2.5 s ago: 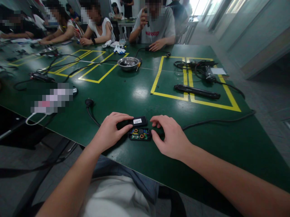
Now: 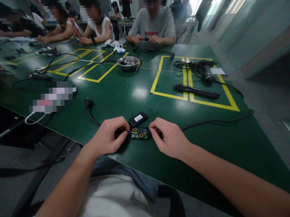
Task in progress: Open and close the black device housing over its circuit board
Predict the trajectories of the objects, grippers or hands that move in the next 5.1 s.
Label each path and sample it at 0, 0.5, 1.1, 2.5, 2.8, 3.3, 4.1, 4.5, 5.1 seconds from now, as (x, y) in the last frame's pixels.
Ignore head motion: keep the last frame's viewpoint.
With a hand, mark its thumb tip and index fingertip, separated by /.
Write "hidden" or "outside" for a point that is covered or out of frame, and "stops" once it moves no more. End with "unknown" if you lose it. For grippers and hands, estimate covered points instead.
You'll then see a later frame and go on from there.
black housing cover with white label: (138, 119) (135, 116) (139, 132) (138, 120) (138, 120) (138, 120) (140, 132) (139, 124) (139, 121)
left hand: (126, 132)/(127, 134) (130, 122)/(135, 119) (134, 136)/(139, 132) (127, 130)/(129, 132) (128, 130)/(129, 133) (130, 125)/(136, 122) (134, 135)/(138, 131) (133, 127)/(133, 123) (129, 131)/(130, 132)
right hand: (152, 129)/(150, 133) (152, 130)/(148, 129) (148, 139)/(146, 125) (151, 129)/(149, 130) (152, 130)/(149, 130) (151, 130)/(149, 130) (147, 137)/(146, 130) (148, 134)/(147, 121) (149, 133)/(150, 131)

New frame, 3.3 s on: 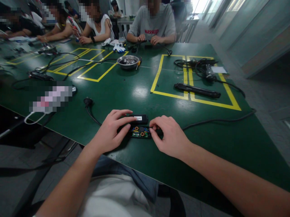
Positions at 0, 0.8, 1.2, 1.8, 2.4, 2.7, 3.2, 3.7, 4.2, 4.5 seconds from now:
black housing cover with white label: (138, 119) (140, 131) (139, 123) (139, 120) (139, 120) (139, 120) (138, 119) (140, 131) (139, 125) (137, 120)
left hand: (129, 125)/(136, 122) (134, 134)/(138, 130) (133, 127)/(133, 122) (129, 131)/(130, 132) (128, 127)/(128, 129) (128, 130)/(126, 134) (130, 122)/(137, 118) (134, 133)/(139, 129) (133, 129)/(133, 125) (130, 123)/(130, 124)
right hand: (151, 130)/(149, 130) (147, 137)/(146, 130) (148, 133)/(147, 121) (149, 133)/(150, 131) (154, 128)/(151, 130) (152, 130)/(151, 131) (152, 130)/(149, 128) (148, 138)/(146, 122) (146, 136)/(146, 123) (151, 134)/(150, 132)

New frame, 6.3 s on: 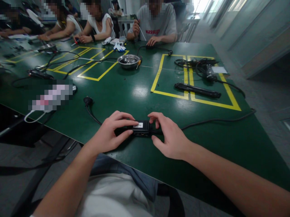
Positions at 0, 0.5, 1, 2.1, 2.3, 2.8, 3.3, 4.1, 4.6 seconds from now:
black housing cover with white label: (140, 126) (140, 126) (139, 118) (140, 118) (138, 117) (141, 131) (140, 130) (137, 117) (138, 115)
left hand: (132, 128)/(138, 123) (133, 129)/(137, 122) (130, 127)/(130, 128) (129, 123)/(136, 119) (131, 120)/(136, 116) (133, 131)/(138, 125) (134, 133)/(137, 127) (130, 121)/(127, 122) (130, 130)/(131, 131)
right hand: (153, 136)/(148, 119) (148, 135)/(147, 121) (150, 132)/(150, 132) (152, 129)/(151, 130) (152, 128)/(149, 128) (153, 137)/(147, 119) (147, 135)/(145, 128) (149, 133)/(149, 129) (149, 132)/(149, 132)

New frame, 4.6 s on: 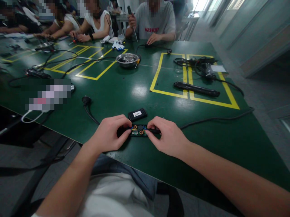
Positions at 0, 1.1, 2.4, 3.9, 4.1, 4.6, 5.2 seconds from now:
black housing cover with white label: (137, 115) (135, 113) (136, 118) (136, 119) (136, 119) (138, 124) (139, 130)
left hand: (129, 130)/(130, 131) (128, 121)/(136, 117) (128, 122)/(130, 123) (127, 124)/(134, 122) (129, 120)/(134, 116) (130, 124)/(133, 118) (134, 134)/(138, 130)
right hand: (148, 131)/(148, 131) (150, 127)/(147, 127) (149, 132)/(149, 131) (151, 128)/(149, 128) (152, 129)/(148, 125) (149, 135)/(145, 120) (148, 136)/(146, 128)

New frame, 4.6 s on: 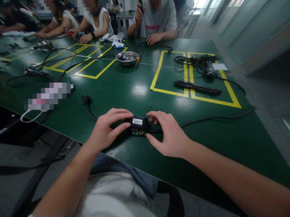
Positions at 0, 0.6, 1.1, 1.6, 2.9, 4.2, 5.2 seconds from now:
black housing cover with white label: (138, 123) (140, 129) (135, 116) (137, 115) (132, 113) (139, 118) (139, 118)
left hand: (130, 123)/(134, 117) (134, 133)/(139, 129) (131, 122)/(131, 119) (128, 129)/(129, 131) (128, 118)/(130, 113) (129, 123)/(131, 125) (129, 123)/(140, 117)
right hand: (149, 134)/(146, 119) (148, 135)/(147, 128) (149, 132)/(148, 122) (149, 131)/(149, 130) (153, 130)/(148, 121) (149, 131)/(149, 131) (151, 127)/(148, 128)

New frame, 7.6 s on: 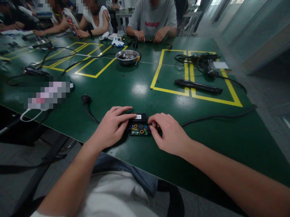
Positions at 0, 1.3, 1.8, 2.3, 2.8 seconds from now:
black housing cover with white label: (138, 118) (140, 129) (139, 129) (136, 115) (137, 117)
left hand: (128, 119)/(137, 116) (134, 133)/(138, 129) (133, 133)/(138, 130) (129, 121)/(129, 118) (129, 128)/(128, 131)

